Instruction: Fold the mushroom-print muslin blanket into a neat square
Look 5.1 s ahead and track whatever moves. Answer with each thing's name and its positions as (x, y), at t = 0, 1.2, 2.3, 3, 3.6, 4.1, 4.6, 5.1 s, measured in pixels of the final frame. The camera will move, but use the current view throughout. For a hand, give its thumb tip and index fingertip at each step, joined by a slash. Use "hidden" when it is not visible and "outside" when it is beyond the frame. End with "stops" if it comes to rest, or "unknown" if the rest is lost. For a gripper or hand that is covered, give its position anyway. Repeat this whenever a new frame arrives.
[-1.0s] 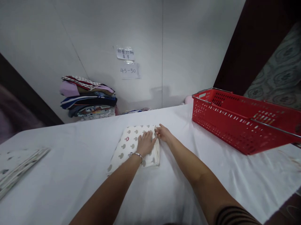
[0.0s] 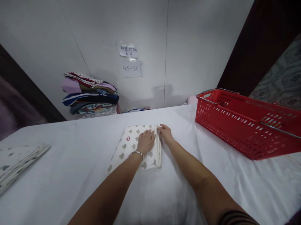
folded cream mushroom-print muslin blanket: (137, 146) (138, 147) (130, 148) (128, 146) stops
left hand: (154, 135)/(154, 132) (152, 160)/(153, 156) (112, 141)/(110, 138) (131, 166)/(131, 163) (129, 163)/(129, 167) (126, 161)/(126, 169) (126, 161)/(127, 168) (132, 163)/(132, 157)
right hand: (158, 129)/(159, 124) (140, 147)/(142, 138) (154, 153)/(154, 145) (159, 138)/(155, 135) (158, 139)/(153, 136) (152, 143)/(148, 140) (151, 144)/(147, 142) (152, 143)/(148, 143)

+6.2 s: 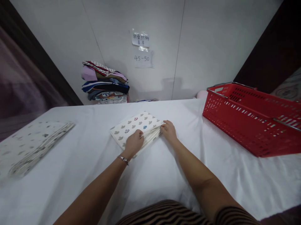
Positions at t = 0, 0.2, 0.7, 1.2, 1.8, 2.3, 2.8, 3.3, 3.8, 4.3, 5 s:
left hand: (142, 137)/(142, 135) (142, 137)/(142, 135) (142, 138)/(142, 136) (142, 137)/(142, 136) (145, 139)/(145, 137) (147, 137)/(147, 137) (145, 135)/(145, 138) (145, 136)/(145, 139) (148, 137)/(148, 133) (152, 130)/(153, 129) (152, 131)/(153, 129)
right hand: (162, 127)/(161, 128) (161, 128)/(161, 130) (162, 129)/(160, 129) (158, 131)/(155, 132) (158, 130)/(155, 131) (158, 130)/(155, 130) (160, 129)/(156, 124) (161, 127)/(156, 124) (162, 126)/(157, 123) (161, 127)/(157, 123) (160, 128)/(157, 126)

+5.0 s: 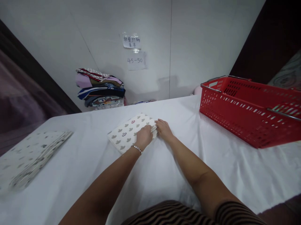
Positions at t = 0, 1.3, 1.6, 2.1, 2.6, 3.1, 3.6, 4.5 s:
left hand: (149, 133)/(151, 130) (153, 136)/(152, 135) (153, 136)/(152, 135) (152, 133)/(152, 134) (150, 131)/(151, 132) (152, 132)/(153, 134) (153, 127)/(153, 129) (155, 124)/(157, 122)
right hand: (158, 128)/(154, 126) (161, 129)/(156, 124) (163, 126)/(161, 123) (160, 129)/(158, 124) (158, 129)/(157, 122) (161, 126)/(159, 124) stops

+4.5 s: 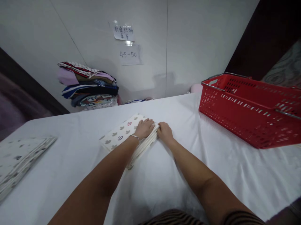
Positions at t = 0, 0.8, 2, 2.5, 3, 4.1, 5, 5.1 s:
left hand: (154, 125)/(155, 123) (152, 132)/(154, 128) (154, 128)/(154, 133) (154, 128)/(154, 132) (154, 130)/(153, 135) (154, 126)/(155, 124) (154, 132)/(155, 128) (154, 134)/(154, 129)

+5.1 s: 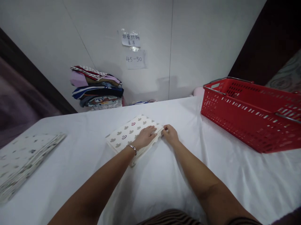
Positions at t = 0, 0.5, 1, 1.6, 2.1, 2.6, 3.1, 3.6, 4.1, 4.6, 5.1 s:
left hand: (156, 134)/(157, 129) (156, 138)/(157, 130) (153, 143)/(154, 134) (150, 146)/(151, 137) (138, 157)/(141, 149) (143, 148)/(143, 149) (144, 144)/(146, 143) (147, 142)/(150, 143) (147, 146)/(148, 146) (146, 148)/(148, 146) (133, 165)/(135, 159)
right hand: (164, 130)/(163, 130) (164, 130)/(161, 128) (164, 131)/(161, 129) (161, 131)/(157, 129) (161, 130)/(157, 130) (160, 130)/(157, 129) (160, 131)/(157, 129) (160, 131)/(157, 129) (160, 131)/(157, 129) (152, 136)/(150, 134) (154, 136)/(152, 133)

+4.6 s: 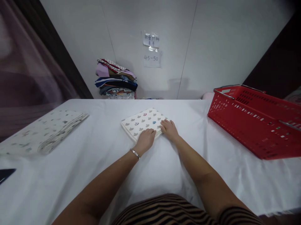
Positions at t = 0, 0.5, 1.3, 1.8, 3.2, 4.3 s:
left hand: (154, 135)/(155, 134) (142, 146)/(143, 141) (142, 139)/(142, 141) (143, 145)/(146, 139) (141, 138)/(143, 138) (142, 139)/(143, 138)
right hand: (160, 126)/(158, 125) (162, 126)/(159, 124) (155, 133)/(152, 131) (155, 133)/(152, 131) (151, 138)/(149, 140) (152, 138)/(149, 139)

